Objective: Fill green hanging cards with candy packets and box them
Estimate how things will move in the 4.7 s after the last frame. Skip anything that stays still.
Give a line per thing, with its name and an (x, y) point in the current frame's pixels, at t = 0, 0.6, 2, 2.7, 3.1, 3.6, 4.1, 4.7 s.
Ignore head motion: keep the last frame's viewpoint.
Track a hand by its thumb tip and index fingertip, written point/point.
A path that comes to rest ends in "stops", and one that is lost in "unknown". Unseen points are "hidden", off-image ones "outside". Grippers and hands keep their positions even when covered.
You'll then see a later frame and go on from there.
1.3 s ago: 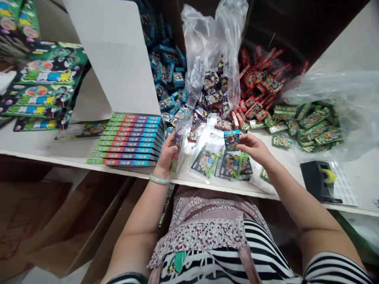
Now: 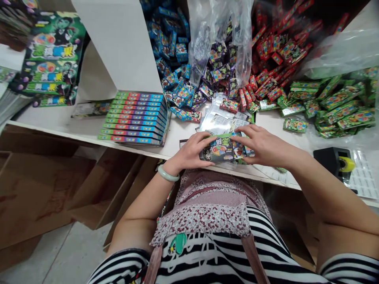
green hanging card in clear sleeve: (218, 149) (223, 150) (229, 164) (227, 164) (227, 166) (227, 167) (231, 165) (234, 167)
blue candy packet: (237, 148) (239, 143) (233, 145) (230, 144) (228, 147) (229, 148) hidden hidden
left hand: (214, 165)/(218, 138) (225, 155)/(217, 134) (230, 144)/(225, 144) (227, 143)/(223, 146) (224, 153)/(224, 149) (225, 153)/(225, 148) (224, 145)/(222, 141) (233, 146)/(228, 143)
right hand: (241, 157)/(226, 141) (239, 148)/(237, 135) (237, 143)/(242, 143) (233, 145)/(236, 146) (235, 153)/(234, 152) (237, 154)/(232, 152) (292, 156)/(290, 156) (286, 142)/(287, 145)

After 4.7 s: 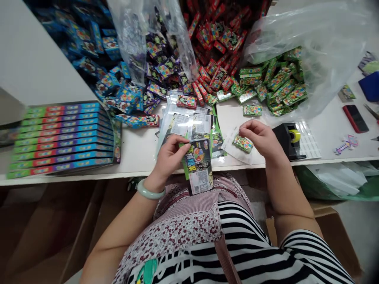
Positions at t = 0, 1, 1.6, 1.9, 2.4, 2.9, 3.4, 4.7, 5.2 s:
green hanging card in clear sleeve: (198, 166) (191, 165) (117, 128) (126, 147) (54, 117) outside (35, 136) hidden hidden
green hanging card in clear sleeve: hidden hidden hidden hidden hidden hidden hidden (181, 140) (152, 127)
left hand: (191, 145)/(188, 143) (190, 149)/(185, 140) (101, 147)/(96, 133) (110, 166)/(100, 153) (53, 169)/(44, 150) (57, 139)/(58, 136) outside (182, 154)/(170, 132) (133, 131)/(139, 122)
right hand: (239, 130)/(242, 132) (183, 144)/(190, 138) (167, 137)/(168, 144) (134, 126)/(147, 139) (74, 125)/(80, 114) (23, 116)/(8, 103) (68, 140)/(47, 137) (175, 130)/(177, 115) (152, 124)/(161, 121)

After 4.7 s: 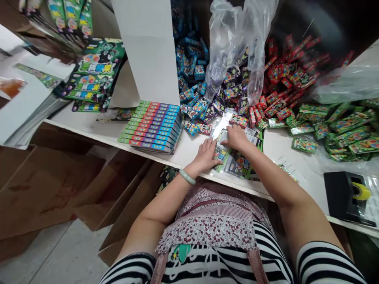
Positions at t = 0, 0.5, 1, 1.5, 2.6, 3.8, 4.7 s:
green hanging card in clear sleeve: (224, 151) (216, 137) (217, 137) (232, 151) (231, 187) (225, 191) (230, 185)
left hand: (220, 164)/(216, 142) (202, 136)/(208, 130) (205, 141)/(207, 130) (225, 168)/(226, 163) (226, 158)/(222, 161) (223, 169)/(222, 165) (224, 160)/(220, 158)
right hand: (222, 141)/(226, 129) (220, 135)/(223, 134) (234, 132)/(233, 119) (239, 157)/(241, 157) (247, 165)/(248, 167) (234, 172)/(237, 174) (294, 169)/(293, 171)

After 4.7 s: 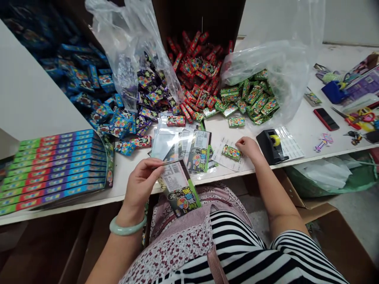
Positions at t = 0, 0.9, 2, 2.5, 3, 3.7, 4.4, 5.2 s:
green hanging card in clear sleeve: (180, 188) (181, 189) (178, 186) (165, 155) (171, 159) (179, 158) (177, 154) (175, 156)
green candy packet: (236, 121) (236, 121) (236, 121) (236, 121) (234, 123) (228, 126) stops
left hand: (163, 167)/(160, 167) (170, 167)/(169, 167) (167, 166)/(167, 160) (141, 156)/(134, 155) (152, 168)/(140, 160) (179, 171)/(176, 150) (174, 168)/(170, 148) (174, 171)/(167, 147)
right hand: (238, 145)/(238, 146) (206, 148)/(212, 149) (185, 151)/(183, 152) (236, 124)/(239, 119) (236, 120)/(237, 123) (228, 130)/(226, 124) stops

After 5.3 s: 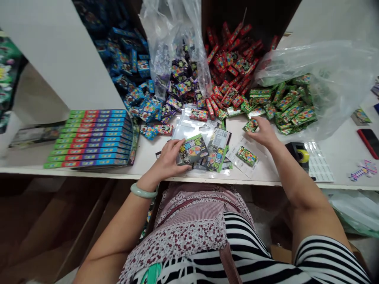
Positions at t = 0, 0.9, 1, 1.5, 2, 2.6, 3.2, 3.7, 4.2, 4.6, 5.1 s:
green hanging card in clear sleeve: (191, 150) (195, 157) (194, 154) (183, 150) (182, 149) (178, 149) (176, 150) (180, 150) (182, 152) (188, 158) (189, 159)
green candy packet: (250, 125) (209, 155) (204, 152) hidden hidden hidden hidden hidden hidden hidden hidden
red candy packet: hidden hidden hidden (219, 115) (218, 103) (214, 130) (216, 140) (214, 140) (214, 138) (209, 153) (209, 154)
left hand: (190, 165)/(187, 139) (191, 173)/(190, 143) (191, 170)/(187, 141) (183, 166)/(176, 141) (183, 166)/(175, 140) (179, 165)/(171, 141) (177, 168)/(168, 143) (180, 167)/(173, 142) (182, 169)/(177, 143) (184, 174)/(184, 149) (185, 175)/(185, 150)
right hand: (247, 132)/(247, 118) (213, 166)/(199, 143) (207, 163)/(199, 136) (213, 117)/(213, 111) (217, 108)/(218, 103) (219, 133)/(219, 126) (209, 130)/(206, 129) (215, 145)/(211, 132) (216, 149)/(209, 131) (214, 161)/(199, 149) (214, 161)/(198, 152)

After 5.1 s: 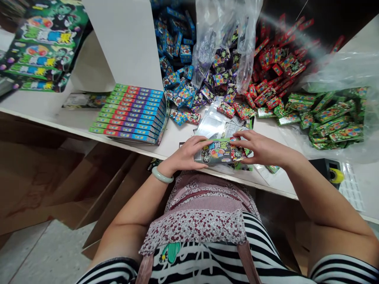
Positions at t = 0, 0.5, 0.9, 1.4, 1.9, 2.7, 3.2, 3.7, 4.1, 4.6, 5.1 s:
green hanging card in clear sleeve: (215, 151) (212, 145) (209, 140) (197, 135) (196, 138) (207, 148) (211, 151) (211, 150) (208, 146) (211, 149) (214, 149)
red candy packet: (236, 151) (231, 144) hidden hidden hidden hidden hidden hidden hidden hidden hidden
purple candy packet: hidden hidden hidden (231, 85) (230, 134) (231, 144) (233, 146) (234, 147) (241, 135) (234, 146) (239, 147)
left hand: (208, 166)/(214, 142) (208, 160)/(210, 135) (206, 156)/(205, 130) (196, 153)/(191, 126) (195, 155)/(190, 128) (204, 164)/(207, 139) (204, 167)/(209, 140) (204, 166)/(210, 140) (203, 164)/(206, 137) (205, 166)/(208, 138) (208, 166)/(211, 138)
right hand: (240, 159)/(226, 146) (229, 152)/(224, 138) (221, 128)/(216, 122) (227, 91)/(227, 87) (228, 141)/(225, 137) (234, 158)/(228, 148) (237, 156)/(229, 149) (236, 157)/(227, 146) (239, 147)/(234, 133) (235, 157)/(229, 145) (229, 161)/(223, 137)

